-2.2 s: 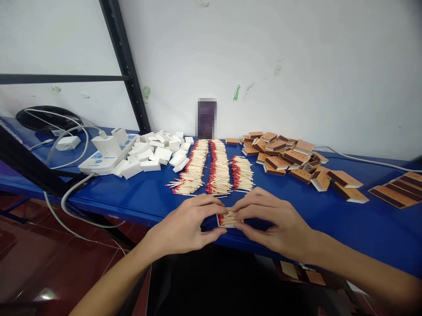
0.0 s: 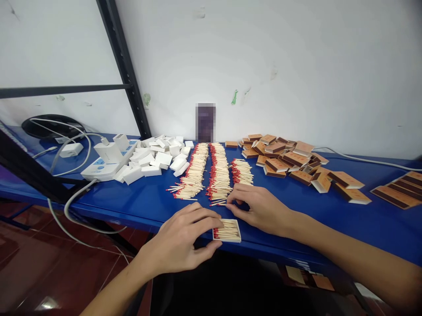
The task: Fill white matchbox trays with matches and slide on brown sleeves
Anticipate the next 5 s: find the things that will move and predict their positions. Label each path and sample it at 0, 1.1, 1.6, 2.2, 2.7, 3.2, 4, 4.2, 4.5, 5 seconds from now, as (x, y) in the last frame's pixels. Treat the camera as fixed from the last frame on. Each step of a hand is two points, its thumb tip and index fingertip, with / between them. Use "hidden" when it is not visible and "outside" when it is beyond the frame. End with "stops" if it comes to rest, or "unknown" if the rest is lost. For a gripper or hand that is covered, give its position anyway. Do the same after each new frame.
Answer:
white matchbox tray: (227, 230) (227, 230) (227, 230) (225, 230) (224, 228) (224, 228) (221, 223) stops
small bunch of red-tipped matches: (221, 204) (218, 204) (219, 205) (226, 210) (238, 210) (239, 209) (228, 220) (225, 223) stops
left hand: (218, 241)/(224, 229) (218, 241)/(225, 230) (218, 240)/(224, 229) (217, 242)/(221, 228) (215, 239)/(220, 221) (215, 239)/(221, 221) (215, 234)/(219, 205) (216, 236)/(221, 219) (217, 236)/(221, 223) (218, 236)/(221, 225)
right hand: (231, 205)/(231, 208) (226, 204)/(220, 206) (225, 204)/(220, 205) (231, 210)/(234, 213) (247, 214)/(247, 214) (250, 217)/(253, 214) (243, 229)/(242, 226) (237, 229)/(238, 229) (232, 226)/(232, 231) (228, 226)/(228, 229)

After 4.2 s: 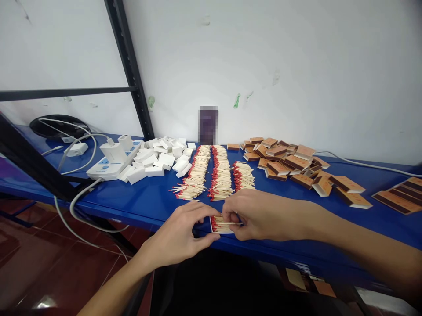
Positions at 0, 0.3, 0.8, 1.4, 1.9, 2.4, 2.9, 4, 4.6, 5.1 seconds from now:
single red-tipped match: hidden hidden hidden hidden (242, 213) (238, 208) (235, 207) (222, 218) hidden hidden
left hand: (217, 236)/(222, 219) (218, 236)/(222, 224) (219, 236)/(222, 225) (218, 237)/(222, 223) (216, 234)/(237, 227) (214, 235)/(236, 224) (215, 235)/(235, 224) (215, 234)/(204, 225) (215, 234)/(221, 214) (214, 232)/(221, 212)
right hand: (239, 230)/(239, 230) (233, 227)/(233, 231) (229, 226)/(229, 230) (230, 227)/(231, 230) (250, 211)/(251, 211) (247, 208)/(252, 213) (244, 209)/(248, 214) (232, 219)/(235, 223) (316, 195)/(314, 192) (313, 195)/(313, 189)

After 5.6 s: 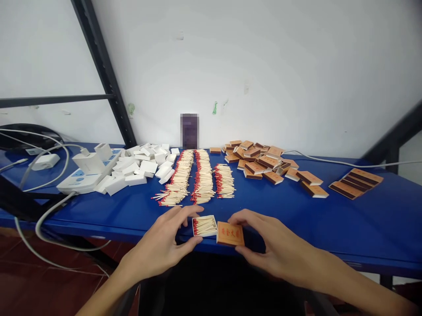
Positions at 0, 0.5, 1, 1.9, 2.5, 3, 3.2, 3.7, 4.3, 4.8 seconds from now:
brown matchbox sleeve: (230, 233) (224, 227) (226, 230) (227, 232) (225, 229) (217, 230) (218, 230) (217, 231) (216, 231) (210, 230)
left hand: (197, 236)/(201, 211) (197, 237)/(216, 228) (196, 238)/(215, 232) (194, 239)/(214, 234) (203, 243)/(205, 224) (202, 242)/(200, 232) (202, 242)/(197, 241) (203, 242)/(202, 237) (203, 244)/(204, 223) (203, 243)/(201, 218)
right hand: (241, 245)/(230, 228) (234, 234)/(229, 224) (236, 237)/(241, 233) (236, 239)/(241, 236) (233, 237)/(237, 235) (226, 239)/(220, 229) (228, 238)/(225, 231) (226, 241)/(223, 232) (224, 242)/(222, 231) (218, 242)/(215, 233)

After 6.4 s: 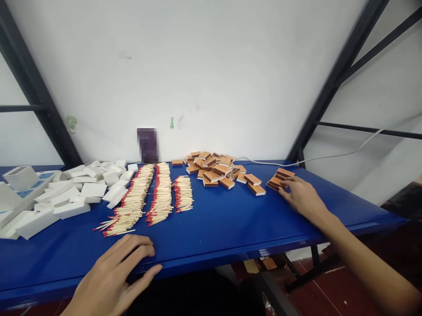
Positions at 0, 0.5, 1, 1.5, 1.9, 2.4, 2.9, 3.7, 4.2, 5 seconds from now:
white matchbox tray: (117, 198) (117, 198) (117, 198) (117, 198) (117, 198) (117, 198) (108, 202) (88, 204) (157, 252) (166, 247)
left hand: (160, 268)/(155, 257) (161, 266)/(155, 255) (161, 267)/(156, 254) (159, 265)/(156, 258) (106, 212)/(117, 204) (117, 208)/(118, 205) (117, 205)/(116, 206) (102, 202)/(105, 203) (145, 273)/(156, 271) (160, 264)/(160, 240)
right hand: (280, 186)/(278, 187) (281, 186)/(280, 182) (280, 185)/(290, 164) (278, 184)/(287, 164) (236, 187)/(232, 175) (220, 191)/(211, 182) (205, 195)/(197, 192) (192, 210)/(190, 212) (177, 217)/(169, 214) (193, 211)/(192, 215)

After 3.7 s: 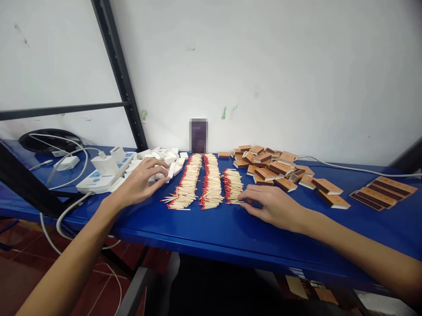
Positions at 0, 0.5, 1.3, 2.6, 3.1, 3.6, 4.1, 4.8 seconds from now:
white matchbox tray: (158, 177) (214, 232) (219, 229) (230, 231) stops
small bunch of red-tipped matches: hidden hidden (234, 201) (241, 216) (234, 224) (233, 236) stops
small bunch of red-tipped matches: hidden hidden hidden hidden hidden (238, 217) (237, 216) (242, 206)
left hand: (167, 178)/(168, 179) (202, 246)/(211, 248) (212, 243)/(212, 222) (220, 244)/(222, 225) (224, 245)/(222, 228) (224, 246)/(222, 226) (225, 242)/(226, 225) (224, 242)/(220, 226)
right hand: (243, 203)/(240, 204) (229, 205)/(220, 200) (243, 204)/(242, 207) (248, 219)/(251, 221) (239, 228)/(245, 230) (239, 214)/(244, 222) (244, 213)/(248, 218) (247, 212)/(247, 213)

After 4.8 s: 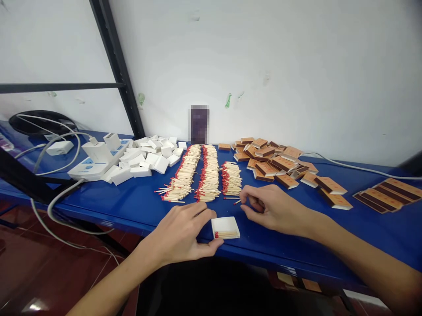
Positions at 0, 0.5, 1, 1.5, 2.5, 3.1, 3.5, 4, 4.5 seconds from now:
small bunch of red-tipped matches: (238, 202) (237, 201) (236, 203) (237, 204) (224, 234) (224, 234) hidden hidden hidden
small bunch of red-tipped matches: hidden hidden hidden hidden (231, 195) (232, 199) (223, 226) stops
right hand: (242, 208)/(243, 209) (242, 202)/(244, 206) (239, 201)/(241, 205) (242, 207)/(248, 210) (239, 197)/(238, 200) (240, 203)/(246, 208) (236, 230)/(240, 231) (237, 215)/(241, 219) (239, 202)/(246, 208)

